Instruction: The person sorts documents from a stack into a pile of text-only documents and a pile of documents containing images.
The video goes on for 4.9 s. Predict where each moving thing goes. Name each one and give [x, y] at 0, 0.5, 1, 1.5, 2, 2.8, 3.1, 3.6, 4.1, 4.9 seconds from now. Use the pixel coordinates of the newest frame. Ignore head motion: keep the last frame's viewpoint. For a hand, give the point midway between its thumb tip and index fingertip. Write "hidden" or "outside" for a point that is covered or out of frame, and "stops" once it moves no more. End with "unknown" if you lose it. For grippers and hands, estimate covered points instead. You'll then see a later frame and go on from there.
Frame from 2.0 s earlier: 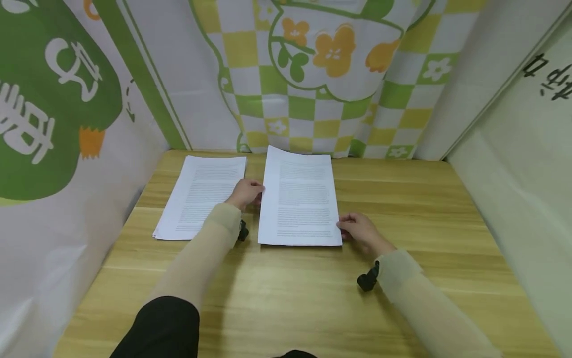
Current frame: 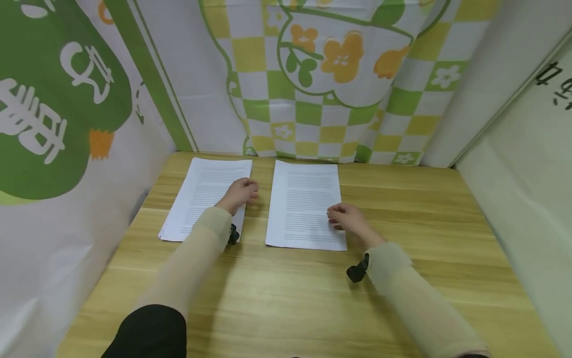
text-only printed sheet: [208, 197] [208, 197] [208, 197] [208, 197] [208, 197] [207, 198] [208, 198] [211, 197] [214, 197] [211, 214]
left hand: [262, 185] [225, 186] [197, 193] [180, 199] [179, 201] [183, 201] [187, 200] [188, 197] [191, 200] [189, 202]
right hand: [331, 212] [308, 214] [292, 215] [267, 218] [254, 220] [244, 223] [244, 223] [254, 215] [257, 214] [257, 220]

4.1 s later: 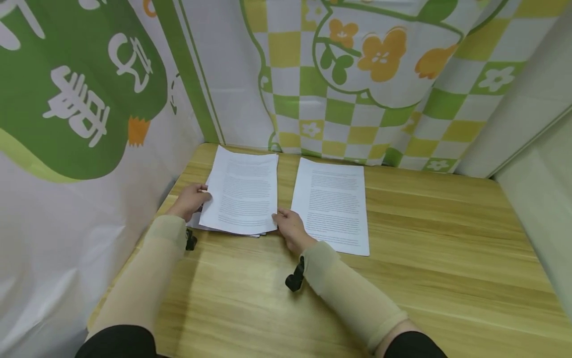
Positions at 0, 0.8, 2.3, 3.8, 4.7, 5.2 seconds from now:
text-only printed sheet: [242, 191] [238, 207] [282, 199] [328, 204] stops
left hand: [216, 192] [214, 194] [251, 183] [297, 184] [304, 185] [302, 189]
right hand: [280, 210] [280, 217] [326, 217] [368, 227] [375, 227] [373, 228]

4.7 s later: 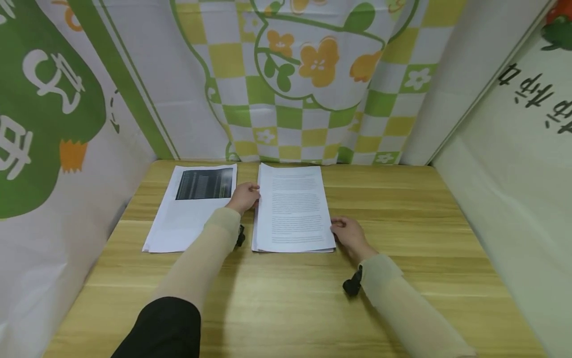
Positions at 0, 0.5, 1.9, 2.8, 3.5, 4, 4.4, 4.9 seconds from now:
left hand: [265, 190] [263, 195] [215, 192] [171, 203] [150, 213] [157, 213] [159, 214] [165, 217]
right hand: [335, 224] [333, 224] [296, 213] [253, 221] [238, 225] stops

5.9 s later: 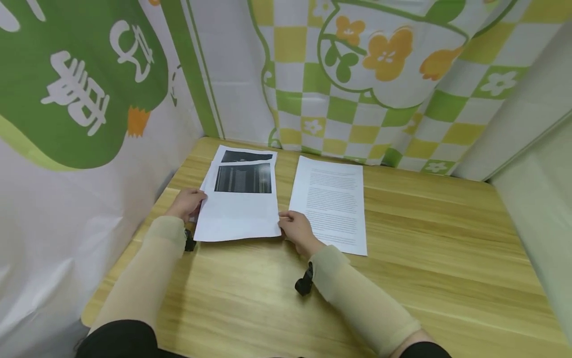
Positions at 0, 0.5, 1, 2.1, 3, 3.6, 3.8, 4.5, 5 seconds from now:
sheet with one dark image: [240, 198] [249, 204] [258, 205] [303, 196] [352, 201] [392, 212] [401, 214] [418, 215] [427, 217]
left hand: [212, 195] [218, 193] [225, 192] [268, 178] [316, 179] [355, 189] [364, 193] [379, 210] [385, 215]
right hand: [283, 218] [294, 222] [303, 223] [348, 224] [396, 234] [439, 248] [446, 251] [463, 251] [472, 253]

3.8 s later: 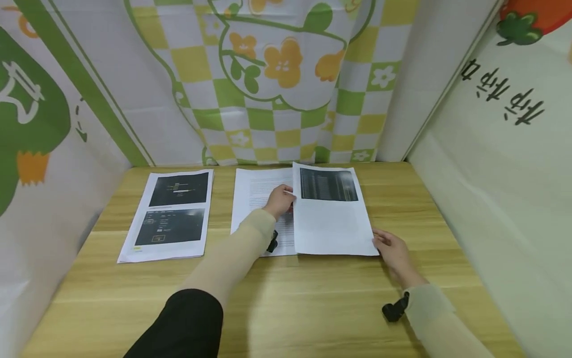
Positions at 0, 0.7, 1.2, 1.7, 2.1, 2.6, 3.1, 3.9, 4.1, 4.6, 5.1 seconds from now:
sheet with one dark image: [332, 207] [345, 205] [353, 205] [351, 207] stops
left hand: [298, 193] [315, 207] [320, 211] [323, 218] [323, 224] [315, 216] [276, 200] [201, 186] [184, 190] [152, 207] [136, 217]
right hand: [376, 233] [389, 230] [397, 230] [398, 230] [397, 230] [398, 223] [353, 207] [291, 205] [278, 207] [248, 211] [224, 228]

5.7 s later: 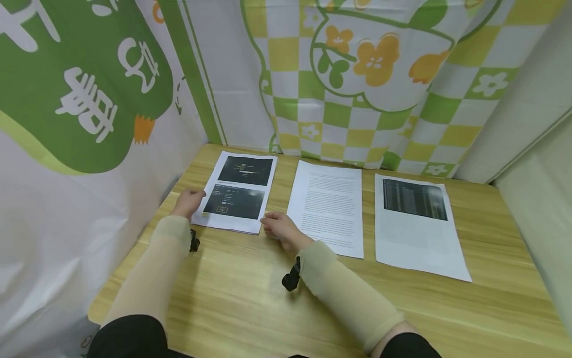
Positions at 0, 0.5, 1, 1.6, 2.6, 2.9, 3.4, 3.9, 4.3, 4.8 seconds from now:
sheet with two dark images: [237, 189] [236, 188] [237, 192] [242, 193] [246, 206] [250, 207] [252, 209] [262, 199] [279, 199] [297, 198]
left hand: [206, 193] [205, 193] [204, 192] [212, 195] [216, 197] [218, 199] [220, 199] [228, 193] [245, 188] [263, 184]
right hand: [267, 217] [264, 219] [270, 213] [281, 215] [290, 219] [295, 220] [298, 219] [311, 217] [326, 223] [345, 223]

